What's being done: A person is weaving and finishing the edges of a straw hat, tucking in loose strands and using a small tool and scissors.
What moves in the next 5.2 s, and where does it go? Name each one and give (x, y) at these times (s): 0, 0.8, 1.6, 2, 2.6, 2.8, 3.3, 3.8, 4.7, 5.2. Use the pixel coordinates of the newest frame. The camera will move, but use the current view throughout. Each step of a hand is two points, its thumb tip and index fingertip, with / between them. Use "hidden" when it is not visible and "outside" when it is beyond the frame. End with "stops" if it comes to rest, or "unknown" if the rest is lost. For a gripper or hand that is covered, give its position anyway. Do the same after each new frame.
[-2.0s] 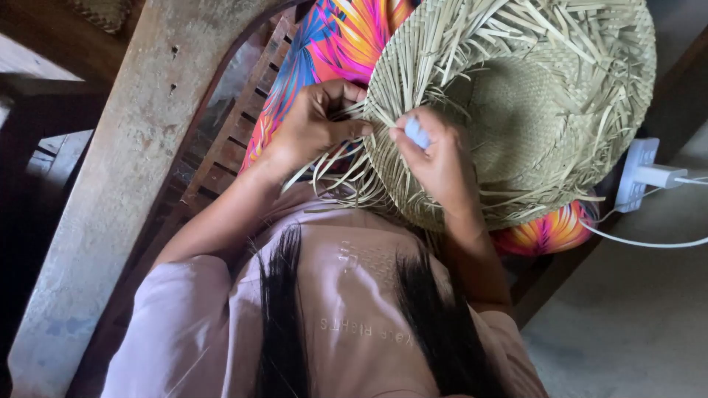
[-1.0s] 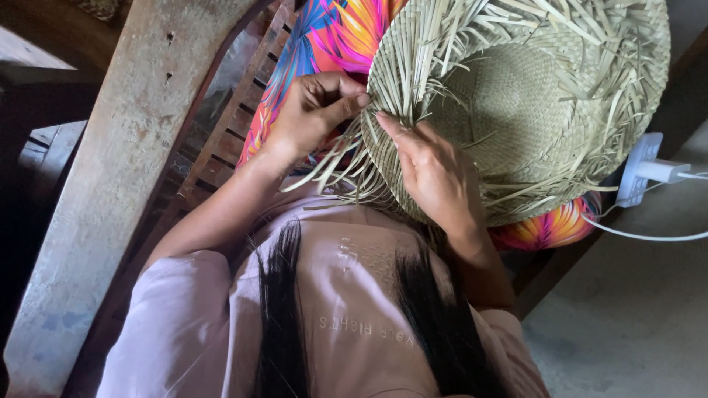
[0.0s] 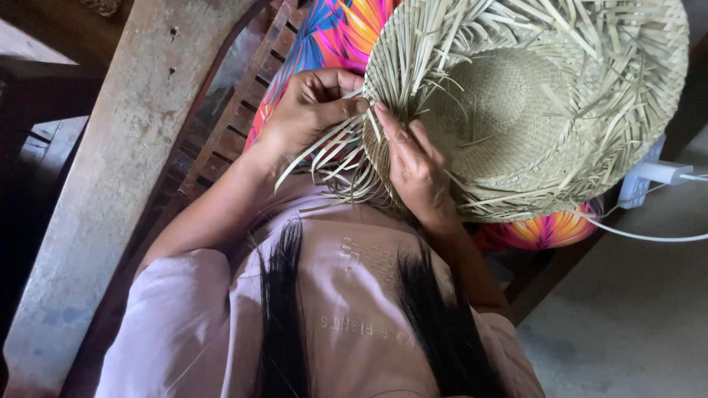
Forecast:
woven straw hat: (523, 97) (524, 91) (526, 95) (528, 99) (531, 103) (531, 103) (528, 107) stops
left hand: (368, 106)/(371, 93) (364, 104)/(369, 89) (363, 108)/(366, 102) (350, 106)/(364, 92) (364, 99)/(366, 95) (364, 99)/(367, 93) (392, 74)/(359, 99) (381, 114)/(376, 90) (380, 86)/(376, 92) (389, 117)/(381, 103)
right hand: (388, 126)/(381, 108) (397, 121)/(383, 105) (388, 121)/(375, 105) (396, 123)/(390, 103) (395, 129)/(389, 110) (393, 128)/(392, 109) (393, 129)/(389, 110) (407, 147)/(390, 118) (446, 188)/(420, 154) (486, 187)/(479, 154)

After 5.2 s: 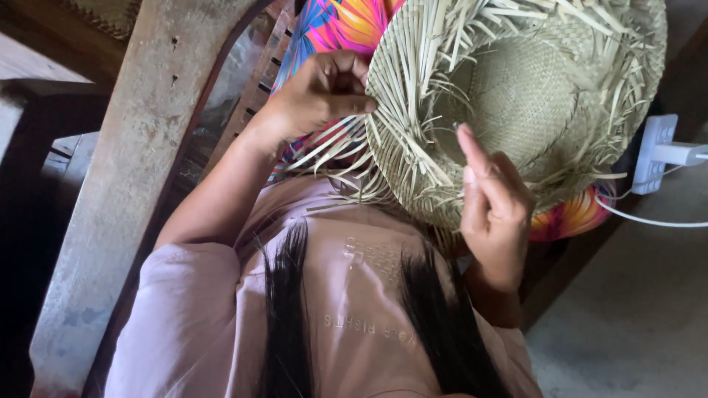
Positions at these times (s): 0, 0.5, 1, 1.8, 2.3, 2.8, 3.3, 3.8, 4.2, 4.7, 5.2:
woven straw hat: (515, 91) (507, 92) (505, 93) (502, 86) (503, 88) (500, 87) (503, 91) (505, 91) (503, 82) (506, 87) (518, 90)
left hand: (377, 107)/(368, 94) (364, 103)/(359, 99) (358, 112)/(364, 102) (360, 118)/(366, 98) (357, 120)/(365, 98) (360, 120)/(367, 100) (364, 122)/(370, 105) (356, 104)/(359, 90) (354, 104)/(353, 97) (350, 106)/(355, 73) (363, 110)/(369, 91)
right hand: (474, 168)/(464, 135) (404, 151)/(381, 119) (409, 157)/(374, 120) (404, 150)/(378, 116) (402, 148)/(377, 115) (396, 145)/(373, 111) (406, 150)/(373, 116) (386, 131)/(375, 111) (389, 125)/(370, 108) (384, 123)/(371, 109) (399, 134)/(387, 115)

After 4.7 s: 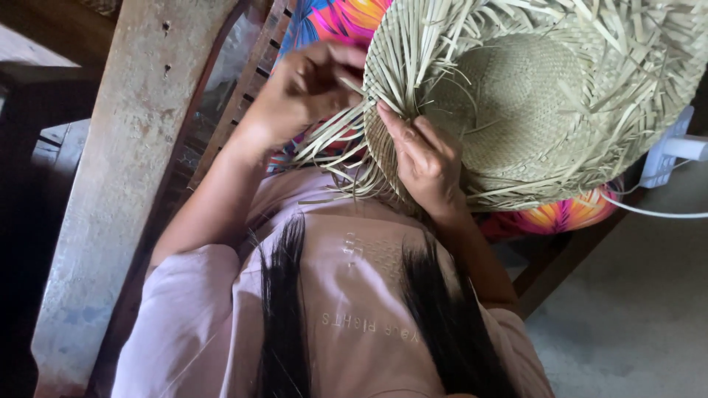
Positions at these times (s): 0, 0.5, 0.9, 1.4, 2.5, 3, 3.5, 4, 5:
woven straw hat: (531, 86) (544, 91) (548, 91) (542, 91) (545, 101) (550, 103) (547, 97) (537, 90) (517, 126)
left hand: (360, 102)/(367, 66) (376, 109)/(383, 88) (370, 110)/(367, 97) (369, 107)/(368, 97) (390, 115)/(385, 104) (397, 92)/(388, 72) (390, 80)/(378, 91) (369, 89)/(361, 79) (351, 153)/(357, 128)
right hand: (397, 121)/(384, 106) (412, 132)/(400, 113) (403, 127)/(398, 109) (397, 127)/(395, 107) (415, 134)/(401, 117) (422, 144)/(405, 121) (449, 171)/(414, 137) (421, 167)/(411, 140) (394, 163)/(370, 142)

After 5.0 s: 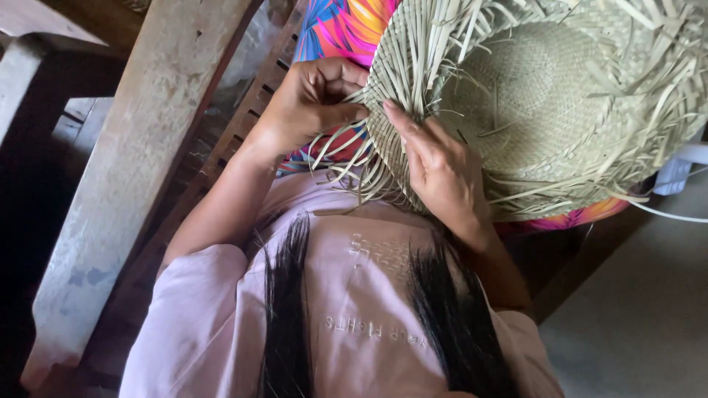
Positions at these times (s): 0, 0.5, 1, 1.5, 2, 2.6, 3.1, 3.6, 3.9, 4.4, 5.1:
woven straw hat: (538, 88) (522, 81) (525, 88) (525, 82) (527, 68) (525, 67) (522, 65) (529, 67) (531, 70) (536, 68) (543, 67)
left hand: (370, 116)/(378, 89) (360, 112)/(360, 93) (362, 94)/(359, 93) (364, 92)/(367, 91) (374, 108)/(367, 88) (355, 95)/(362, 92) (345, 90)/(346, 94) (356, 93)/(363, 100) (359, 106)/(367, 105) (360, 103)/(367, 97) (350, 97)/(357, 103)
right hand: (411, 133)/(390, 105) (390, 122)/(370, 104) (393, 118)/(381, 103) (391, 120)/(385, 100) (393, 124)/(394, 109) (387, 118)/(385, 107) (387, 117)/(380, 97) (405, 121)/(381, 100) (390, 123)/(385, 107) (388, 121)/(378, 108) (386, 118)/(377, 102)

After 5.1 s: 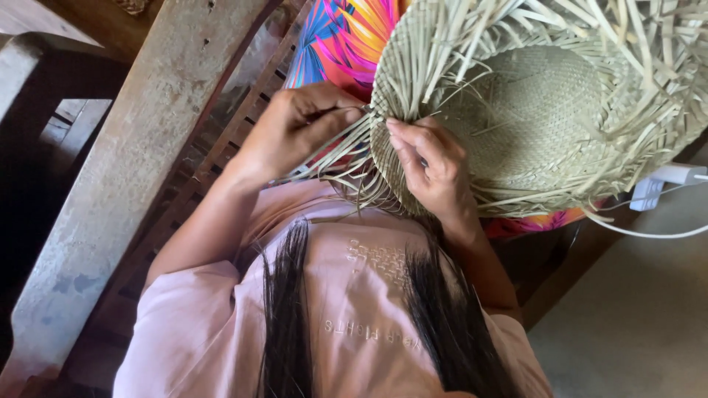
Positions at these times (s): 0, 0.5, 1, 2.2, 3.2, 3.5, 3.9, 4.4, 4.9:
woven straw hat: (540, 95) (530, 89) (543, 86) (538, 78) (538, 75) (533, 73) stops
left hand: (357, 115)/(364, 120) (336, 129)/(326, 138) (390, 102)/(383, 44) (385, 98)/(399, 90) (382, 98)/(374, 78) (382, 97)/(374, 56) (385, 103)/(385, 62) (388, 122)/(387, 67) (386, 117)/(389, 70)
right hand: (390, 135)/(382, 119) (430, 129)/(438, 118) (400, 97)/(417, 89) (420, 101)/(397, 96) (411, 54)/(414, 65) (422, 55)/(408, 59) (417, 82)/(435, 85) (430, 70)/(441, 80) (432, 71)/(442, 83)

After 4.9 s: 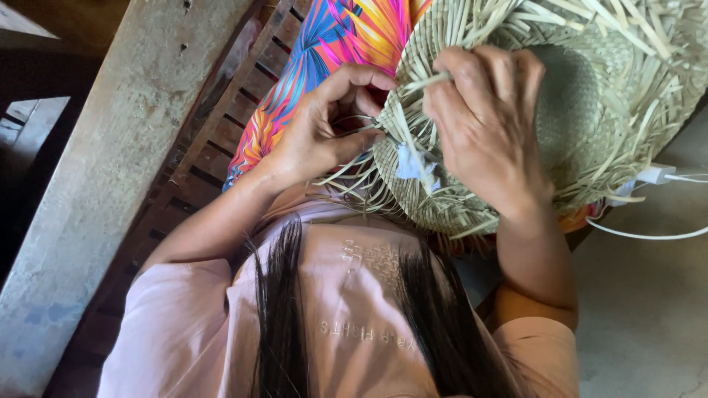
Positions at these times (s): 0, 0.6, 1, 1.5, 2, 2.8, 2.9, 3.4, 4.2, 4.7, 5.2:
small tool with pale blue cloth-wrapped handle: (414, 165) (414, 165) (414, 165) (414, 165) (414, 165) (414, 165) (414, 165) (414, 165) (414, 165) (414, 165) (425, 150)
left hand: (387, 138)/(391, 90) (376, 134)/(395, 127) (376, 134)/(399, 122) (375, 134)/(387, 135) (366, 140)/(368, 143) (373, 142)/(364, 114) (376, 142)/(372, 101) (386, 137)/(371, 111) (392, 144)/(388, 124) (389, 141)/(384, 127) (368, 130)/(378, 95)
right hand: (435, 90)/(444, 102) (419, 128)/(417, 125) (419, 145)/(396, 134) (420, 109)/(414, 95) (384, 123)/(392, 115) (466, 118)/(486, 114) (470, 107)/(493, 105) (410, 129)/(414, 78) (430, 105)/(442, 105) (411, 117)/(419, 96) (407, 182)/(413, 163)

